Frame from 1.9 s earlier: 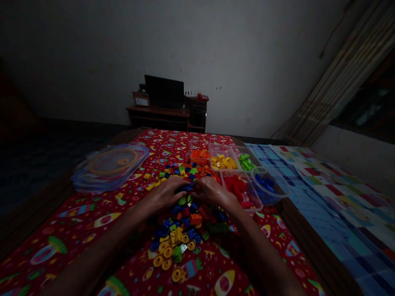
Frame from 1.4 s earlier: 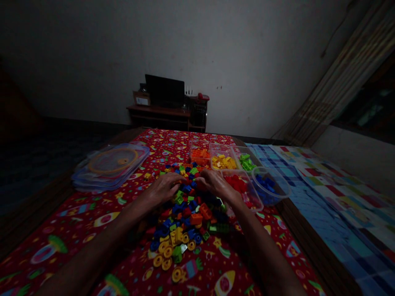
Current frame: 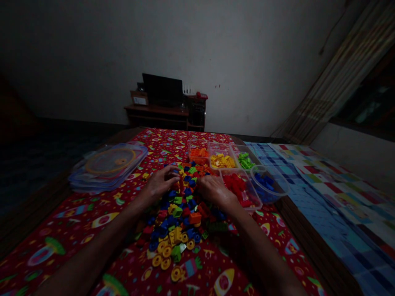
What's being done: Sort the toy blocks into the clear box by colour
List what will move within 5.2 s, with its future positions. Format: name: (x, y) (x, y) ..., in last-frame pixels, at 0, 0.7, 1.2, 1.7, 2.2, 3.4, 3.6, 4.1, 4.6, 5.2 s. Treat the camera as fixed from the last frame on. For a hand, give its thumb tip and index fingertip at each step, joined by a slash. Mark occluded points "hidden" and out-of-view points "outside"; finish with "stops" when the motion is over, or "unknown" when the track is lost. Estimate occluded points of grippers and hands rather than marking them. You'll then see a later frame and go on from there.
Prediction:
small red toy block: hidden (212, 169) (233, 165) hidden hidden hidden hidden hidden hidden hidden
left hand: (183, 177)/(180, 173) (182, 179)/(182, 174) (182, 180)/(182, 174) (188, 178)/(190, 175) (184, 181)/(185, 178) (177, 183)/(183, 171) (179, 183)/(183, 176) (175, 178)/(177, 173) (170, 174)/(172, 172) (178, 184)/(178, 180)
right hand: (200, 188)/(198, 186) (213, 169)/(214, 172) (231, 165)/(230, 164) (192, 182)/(195, 182) (230, 170)/(230, 169) (195, 194)/(193, 188) (212, 193)/(210, 191) (214, 192)/(207, 182) (201, 146)/(201, 142) (190, 183)/(186, 182)

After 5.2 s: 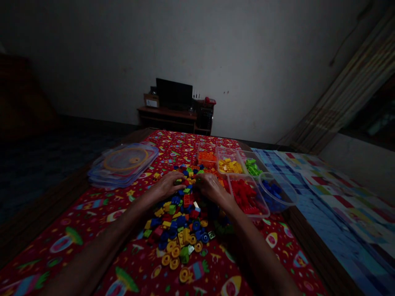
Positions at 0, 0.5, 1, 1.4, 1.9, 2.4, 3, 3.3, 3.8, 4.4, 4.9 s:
small green toy block: hidden hidden hidden hidden hidden hidden (189, 186) (197, 181) hidden hidden hidden
left hand: (187, 185)/(187, 181) (187, 183)/(192, 177) (186, 183)/(189, 178) (183, 186)/(189, 180) (187, 191)/(191, 191) (185, 192)/(184, 190) (187, 187)/(184, 189) (193, 180)/(192, 183) (187, 175)/(187, 175) (182, 194)/(187, 181) (174, 271)/(174, 220)
right hand: (199, 186)/(195, 184) (205, 177)/(199, 179) (208, 173)/(201, 175) (207, 190)/(205, 186) (209, 177)/(207, 176) (201, 186)/(198, 182) (197, 190)/(191, 181) (200, 186)/(196, 179) (250, 160)/(251, 158) (228, 238)/(216, 219) (231, 247)/(217, 225)

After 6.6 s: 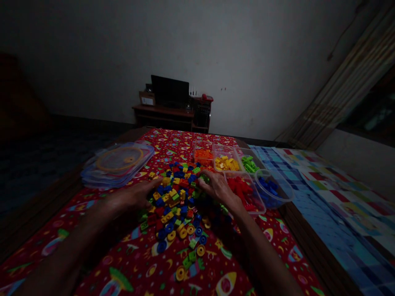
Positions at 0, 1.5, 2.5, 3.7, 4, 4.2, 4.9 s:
left hand: (150, 203)/(164, 181) (179, 175)/(179, 168) (177, 188)/(179, 181) (183, 194)/(188, 178) (180, 190)/(184, 184) (180, 185)/(183, 180) (177, 183)/(180, 180)
right hand: (199, 182)/(198, 178) (224, 164)/(222, 159) (203, 192)/(193, 187) (193, 189)/(187, 187) (199, 179)/(201, 185) (207, 175)/(205, 179) (241, 154)/(238, 158)

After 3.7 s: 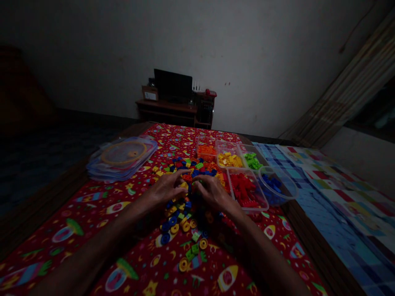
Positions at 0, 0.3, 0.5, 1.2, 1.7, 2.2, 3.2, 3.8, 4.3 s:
left hand: (186, 189)/(192, 173) (183, 184)/(187, 178) (184, 180)/(186, 175) (181, 177)/(183, 175) (193, 189)/(200, 180) (191, 187)/(195, 183) (192, 180)/(192, 174) (174, 167)/(178, 164) (178, 177)/(183, 169)
right hand: (196, 183)/(190, 182) (203, 174)/(204, 180) (210, 171)/(208, 174) (245, 150)/(242, 155) (206, 183)/(204, 183) (204, 187)/(200, 186) (192, 187)/(186, 181) (247, 153)/(247, 146) (199, 180)/(194, 178)

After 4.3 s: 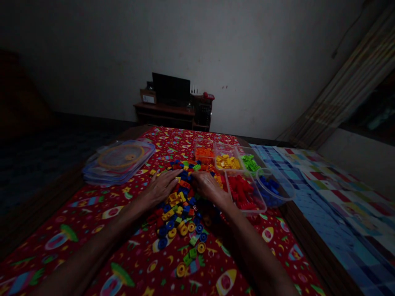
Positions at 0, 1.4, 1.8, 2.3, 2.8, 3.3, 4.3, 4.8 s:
blue toy block: hidden hidden (190, 180) (264, 166) hidden hidden hidden hidden
blue toy block: hidden hidden hidden hidden hidden hidden (193, 180) (264, 179)
left hand: (176, 180)/(181, 172) (185, 183)/(189, 178) (192, 184)/(189, 187) (183, 182)/(184, 180) (183, 186)/(189, 180) (185, 188)/(191, 183) (188, 183)/(184, 165) (161, 169)/(164, 164)
right hand: (197, 183)/(191, 181) (202, 174)/(198, 167) (191, 183)/(186, 179) (265, 167)/(262, 165) (217, 185)/(214, 184) (208, 193)/(206, 191) (198, 185)/(193, 181) (266, 174)/(266, 171)

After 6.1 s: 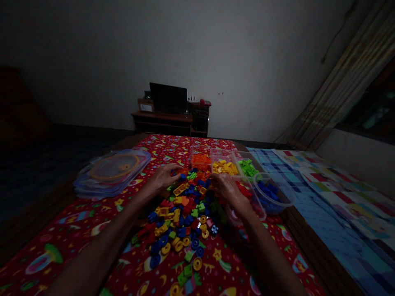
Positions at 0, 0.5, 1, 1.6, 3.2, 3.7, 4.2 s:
orange toy brick: (183, 172) (175, 174) (175, 172) (176, 173) hidden hidden hidden

